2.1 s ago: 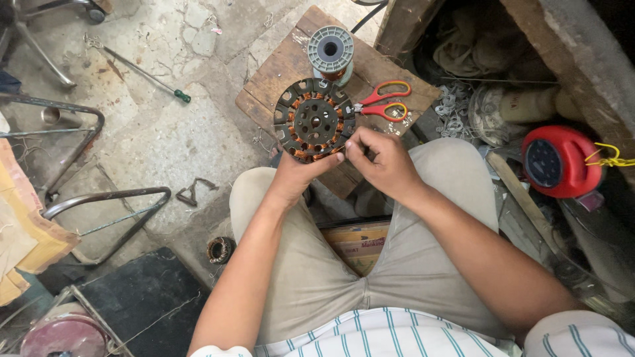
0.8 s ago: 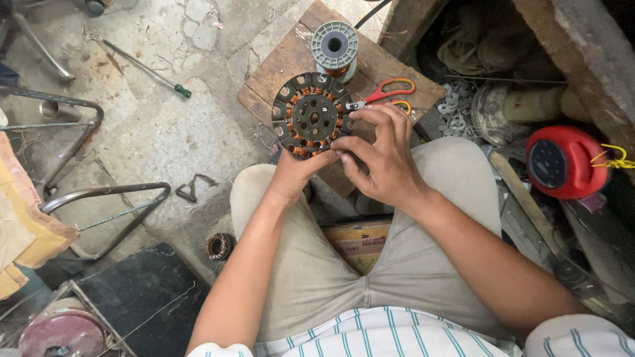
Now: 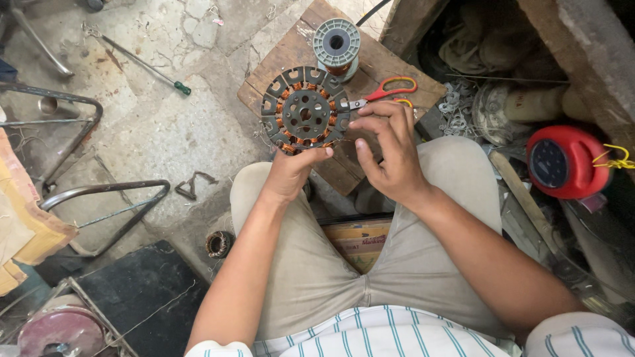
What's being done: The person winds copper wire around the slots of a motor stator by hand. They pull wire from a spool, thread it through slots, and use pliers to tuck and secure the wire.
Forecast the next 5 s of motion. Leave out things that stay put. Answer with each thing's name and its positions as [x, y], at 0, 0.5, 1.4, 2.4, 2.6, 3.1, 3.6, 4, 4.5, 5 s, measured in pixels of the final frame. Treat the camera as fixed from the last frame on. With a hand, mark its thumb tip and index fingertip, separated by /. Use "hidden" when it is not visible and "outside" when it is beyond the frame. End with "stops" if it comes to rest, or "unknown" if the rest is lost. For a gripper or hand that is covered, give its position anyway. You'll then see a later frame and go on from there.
round motor stator with copper windings: [306, 112] [306, 114] [308, 116] [316, 118] [321, 121] [323, 122] [320, 121] [319, 120] [328, 126] [333, 131]
left hand: [326, 153]/[323, 129] [326, 155]/[324, 131] [328, 158]/[328, 137] [333, 161]/[333, 144] [335, 164]/[335, 147] [335, 167]/[336, 147] [334, 166]/[335, 144] [332, 165]/[334, 145] [335, 170]/[338, 146] [339, 174]/[342, 154]
right hand: [358, 142]/[356, 125] [363, 138]/[360, 124] [372, 136]/[358, 114] [379, 137]/[359, 113] [382, 133]/[358, 105] [379, 135]/[354, 106] [376, 135]/[350, 107] [373, 136]/[349, 110] [365, 127]/[360, 114] [367, 131]/[362, 104]

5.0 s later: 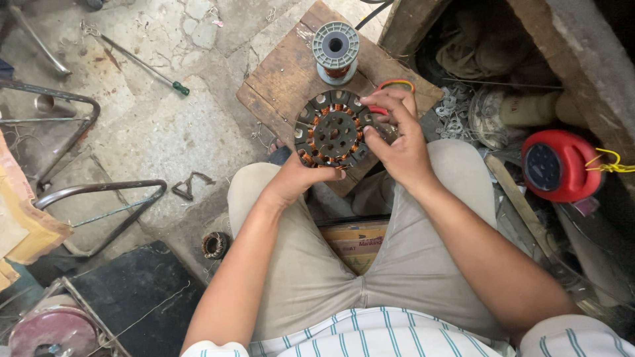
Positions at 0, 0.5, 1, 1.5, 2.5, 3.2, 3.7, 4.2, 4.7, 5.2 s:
round motor stator with copper windings: [333, 131] [338, 136] [340, 138] [339, 138] [332, 125] [304, 111] [311, 113] [308, 108] stops
left hand: [338, 174]/[342, 155] [342, 178]/[344, 153] [343, 180]/[345, 150] [343, 180]/[343, 153] [335, 165]/[339, 149] [323, 145]/[322, 127] [327, 143]/[327, 128] [319, 133]/[327, 122] [326, 139]/[325, 125] [330, 146]/[325, 123]
right hand: [368, 132]/[363, 104] [372, 139]/[344, 112] [366, 141]/[340, 113] [343, 147]/[334, 116] [369, 123]/[372, 114] [349, 142]/[354, 139] [341, 155]/[349, 154] [337, 156]/[336, 149] [344, 155]/[340, 153] [363, 125]/[345, 131]

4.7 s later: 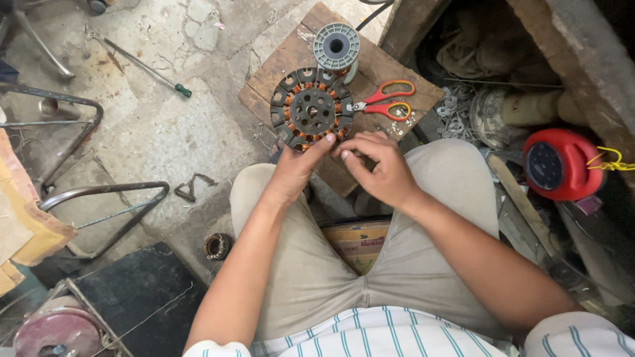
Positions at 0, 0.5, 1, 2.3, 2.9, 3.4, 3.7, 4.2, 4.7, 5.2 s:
round motor stator with copper windings: [312, 111] [308, 112] [301, 112] [320, 121] [322, 116] [324, 127] [322, 125] [325, 133] [329, 144] [322, 130]
left hand: [328, 141]/[327, 127] [331, 147]/[326, 125] [323, 141]/[319, 125] [337, 157]/[337, 142] [341, 167]/[340, 140] [342, 170]/[341, 148] [339, 167]/[340, 144] [348, 179]/[346, 154] [357, 180]/[351, 157] [347, 168]/[344, 150]
right hand: [346, 157]/[341, 155] [364, 127]/[346, 133] [355, 135]/[347, 145] [341, 150]/[337, 158] [349, 140]/[350, 151] [345, 149]/[351, 159] [341, 148]/[345, 156] [349, 156]/[349, 161] [356, 166]/[361, 176] [352, 158]/[345, 161]

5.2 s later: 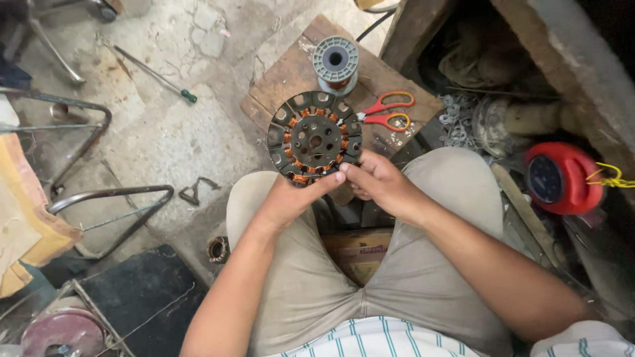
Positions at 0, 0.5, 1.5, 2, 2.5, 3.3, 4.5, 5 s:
round motor stator with copper windings: [315, 139] [309, 139] [303, 132] [314, 130] [317, 131] [318, 133] [304, 128] [326, 136]
left hand: [339, 179]/[337, 160] [331, 181]/[331, 161] [324, 172]/[323, 153] [326, 162]/[334, 152] [335, 163]/[343, 160] [334, 163]/[337, 153] [324, 161]/[329, 150] [336, 167]/[342, 151]
right hand: [345, 168]/[338, 170] [350, 169]/[351, 182] [346, 172]/[349, 182] [340, 178]/[342, 187] [341, 187]/[339, 193] [368, 158]/[356, 177] [353, 172]/[349, 173] [351, 176]/[353, 175]

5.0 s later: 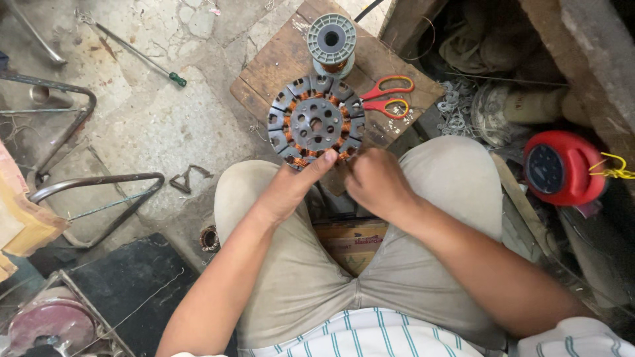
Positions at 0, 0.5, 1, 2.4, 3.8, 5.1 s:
round motor stator with copper windings: [316, 123] [316, 121] [312, 119] [292, 113] [309, 124] [318, 126]
left hand: [327, 156]/[334, 140] [327, 152]/[332, 137] [325, 148]/[329, 147] [313, 145]/[316, 132] [330, 172]/[330, 149] [324, 158]/[319, 137]
right hand: [343, 165]/[345, 164] [336, 178]/[339, 178] [337, 180]/[342, 180] [350, 147]/[347, 156] [342, 164]/[338, 153] [329, 155]/[330, 146]

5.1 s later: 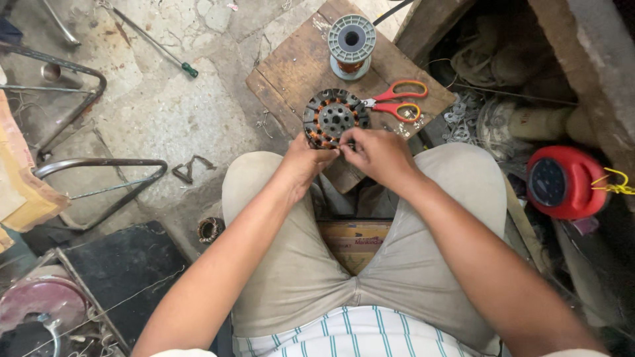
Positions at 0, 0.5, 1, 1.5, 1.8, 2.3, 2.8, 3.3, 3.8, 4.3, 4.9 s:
round motor stator with copper windings: [335, 120] [336, 119] [333, 119] [332, 119] [337, 122] [338, 123] [337, 122] [338, 120] [335, 119] [335, 116] [327, 96]
left hand: [338, 153]/[334, 131] [326, 150]/[316, 126] [329, 150]/[329, 145] [333, 150]/[331, 146] [337, 154]/[334, 148] [338, 154]/[335, 147] [338, 150]/[334, 146] [338, 144]/[314, 114] [322, 124]/[317, 115] [338, 136]/[322, 111] [339, 136]/[335, 110]
right hand: [344, 149]/[346, 141] [339, 151]/[343, 142] [339, 150]/[342, 142] [344, 151]/[349, 143] [346, 152]/[350, 145] [345, 155]/[348, 145] [349, 150]/[356, 143] [349, 148]/[366, 145] [352, 143]/[361, 140] stops

